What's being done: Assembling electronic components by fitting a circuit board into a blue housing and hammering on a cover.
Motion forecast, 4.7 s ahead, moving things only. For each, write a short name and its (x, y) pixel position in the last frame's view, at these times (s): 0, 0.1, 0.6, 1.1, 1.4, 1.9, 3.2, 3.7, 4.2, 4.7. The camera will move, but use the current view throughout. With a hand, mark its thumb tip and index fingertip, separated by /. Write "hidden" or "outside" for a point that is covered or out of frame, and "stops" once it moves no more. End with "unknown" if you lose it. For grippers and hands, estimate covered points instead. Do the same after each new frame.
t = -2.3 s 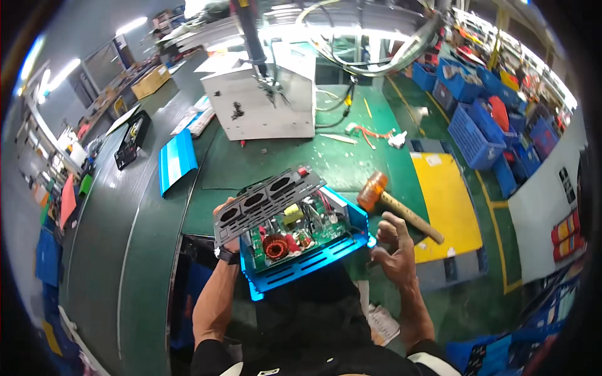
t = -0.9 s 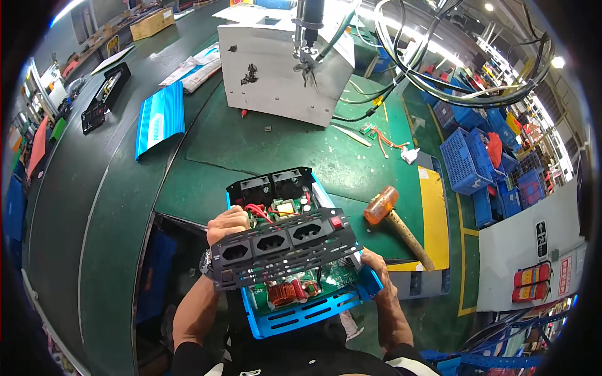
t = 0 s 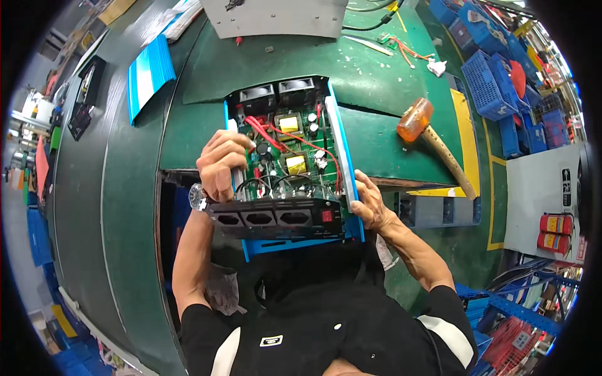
blue housing with circuit board: (290, 164) (288, 163) (290, 156) (293, 160) (293, 160) (293, 160) (293, 160) (293, 160) (293, 160) (299, 146)
black socket panel: (275, 218) (275, 218) (273, 202) (286, 201) (283, 195) (285, 181) (313, 218) (323, 221) (303, 218) (303, 217)
small red rocker switch: (327, 216) (327, 216) (323, 189) (327, 169) (323, 159) (311, 148) (321, 167) (338, 165) (329, 156) (339, 152)
left hand: (235, 166)/(240, 166) (235, 151)/(235, 151) (276, 218)/(280, 165) (293, 222)/(286, 168) (296, 214)/(284, 161) (282, 196)/(278, 143) (315, 243)/(305, 212) (319, 237)/(319, 207) (287, 212)/(290, 188) (286, 205)/(289, 190)
right hand: (349, 208)/(344, 204) (346, 207)/(344, 202) (360, 189)/(349, 175) (340, 188)/(337, 163) (331, 176)/(332, 157) (339, 168)/(327, 145) (351, 174)/(333, 167) (361, 171)/(343, 162) (369, 176)/(362, 166) (357, 176)/(340, 173)

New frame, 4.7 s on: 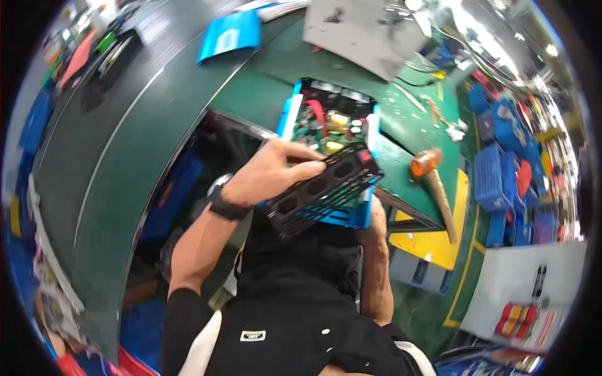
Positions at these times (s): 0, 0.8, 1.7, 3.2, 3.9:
black socket panel: (322, 190) (323, 173) (324, 166) (326, 137) (329, 145)
left hand: (319, 168)/(320, 163) (322, 150)/(324, 146) (328, 199)/(335, 136) (320, 143)/(335, 123) (326, 154)/(343, 128)
right hand: (365, 187)/(351, 182) (391, 146)/(374, 143) (355, 158)/(351, 144) (345, 135)/(333, 140) (349, 149)/(345, 152)

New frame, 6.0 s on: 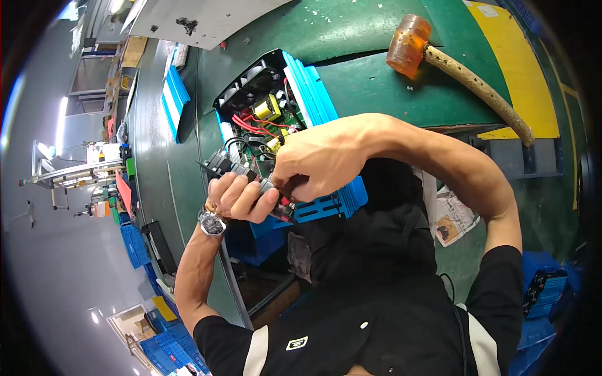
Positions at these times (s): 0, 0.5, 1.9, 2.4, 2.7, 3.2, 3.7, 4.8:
black socket panel: (245, 183) (245, 184) (251, 158) (251, 155) (251, 154) (251, 152) (249, 154) (255, 147)
left hand: (269, 183)/(277, 191) (276, 187)/(286, 192) (276, 185)/(256, 156) (274, 183)/(249, 153) (280, 184)/(242, 154) (285, 187)/(238, 157) (287, 187)/(234, 157) (288, 183)/(241, 144)
right hand: (301, 193)/(301, 186) (306, 197)/(311, 185) (298, 196)/(295, 188) (303, 192)/(302, 188) (305, 193)/(308, 186) (304, 192)/(308, 182) (312, 192)/(311, 183) (303, 191)/(317, 184)

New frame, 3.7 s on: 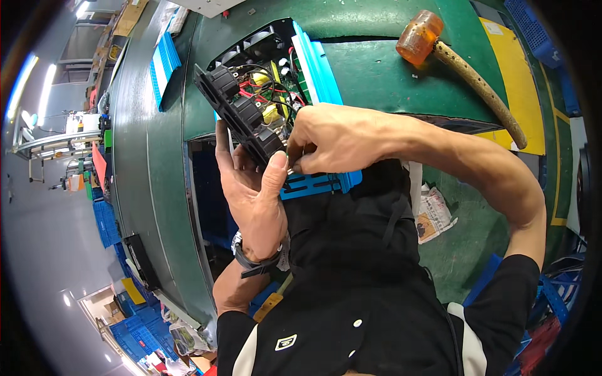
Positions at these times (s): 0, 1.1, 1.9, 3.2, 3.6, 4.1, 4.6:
left hand: (284, 154)/(225, 120) (283, 151)/(234, 109) (274, 145)/(242, 112) (258, 133)/(240, 109) (260, 138)/(238, 105) (257, 140)/(236, 105) (263, 140)/(237, 105)
right hand: (306, 165)/(303, 157) (297, 163)/(311, 158) (301, 162)/(313, 169) (295, 165)/(286, 153) (292, 161)/(297, 159) (295, 168)/(303, 175) (287, 165)/(302, 173)

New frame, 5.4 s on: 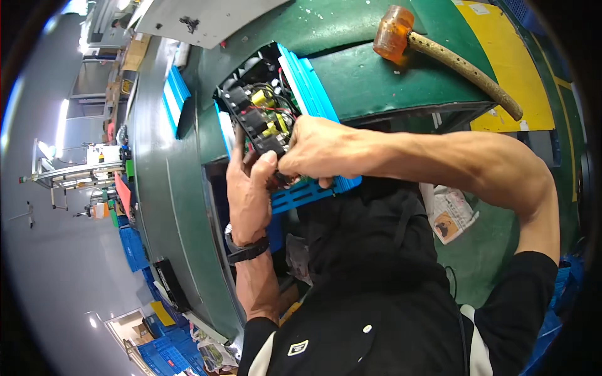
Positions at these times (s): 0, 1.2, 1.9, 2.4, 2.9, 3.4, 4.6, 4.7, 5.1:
small red rocker switch: hidden hidden hidden hidden hidden (284, 147) (305, 130) (306, 125) (303, 119)
left hand: (272, 153)/(246, 121) (255, 151)/(248, 126) (258, 154)/(249, 127) (263, 154)/(243, 126) (251, 151)/(239, 130) (259, 159)/(248, 131) (285, 155)/(293, 77) (285, 152)/(289, 77) (283, 149)/(282, 75)
right hand: (287, 169)/(307, 176) (284, 178)/(304, 185) (282, 180)/(306, 188) (283, 176)/(301, 185) (287, 172)/(292, 168) (297, 159)/(286, 137) (317, 141)/(314, 139) (316, 138)/(312, 132) (320, 133)/(304, 118)

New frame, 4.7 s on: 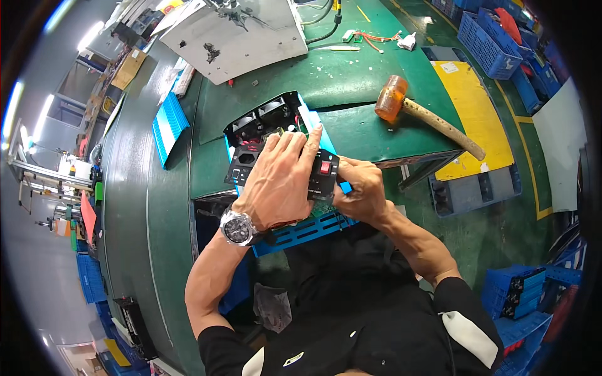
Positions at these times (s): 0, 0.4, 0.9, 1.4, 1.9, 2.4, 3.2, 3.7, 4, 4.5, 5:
blue housing with circuit board: (284, 171) (284, 171) (284, 171) (284, 171) (284, 171) (284, 171) (287, 169) (286, 168) (298, 186) (307, 269) (338, 224)
black socket panel: (282, 171) (281, 172) (283, 172) (283, 174) (279, 176) (275, 182) (277, 203) (279, 204) (288, 234) (277, 269) (320, 198)
small red rocker switch: (325, 167) (323, 162) (324, 157) (326, 160) (326, 164) (340, 141) (354, 118) stops
left hand: (300, 191)/(319, 124) (299, 188)/(312, 121) (302, 182)/(309, 119) (302, 188)/(302, 120) (314, 180)/(305, 126) (303, 197)/(294, 134) (285, 222)/(277, 164) (306, 226)/(254, 181) (307, 259)/(262, 218) (293, 285)/(258, 259) (355, 210)/(302, 196)
right hand: (329, 180)/(328, 174) (333, 176)/(323, 162) (326, 168)/(320, 155) (343, 163)/(337, 138) (331, 180)/(327, 163) (351, 125)/(350, 118) (347, 171)/(334, 178) (338, 167)/(320, 172) (347, 180)/(330, 183) (321, 228)/(314, 242) (364, 199)/(366, 201)

